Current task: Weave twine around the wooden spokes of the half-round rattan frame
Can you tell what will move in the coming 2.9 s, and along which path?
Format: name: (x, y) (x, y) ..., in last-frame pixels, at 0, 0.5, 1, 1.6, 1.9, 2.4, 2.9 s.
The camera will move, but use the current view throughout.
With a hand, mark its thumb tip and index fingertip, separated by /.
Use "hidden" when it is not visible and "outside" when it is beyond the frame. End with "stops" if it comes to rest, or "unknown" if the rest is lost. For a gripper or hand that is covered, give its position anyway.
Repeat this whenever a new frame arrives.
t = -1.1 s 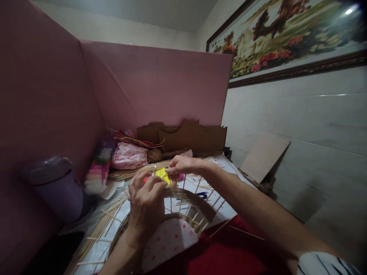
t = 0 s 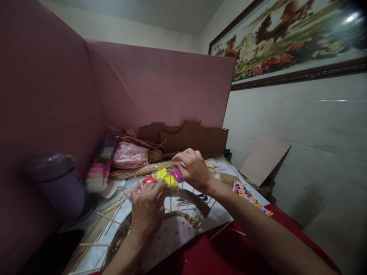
brown twine band: (191, 197) (176, 193) (174, 193) stops
right hand: (173, 163)/(173, 165) (175, 187)/(174, 187) (178, 188)/(175, 190) (176, 188)/(173, 188) (176, 190)/(173, 190) stops

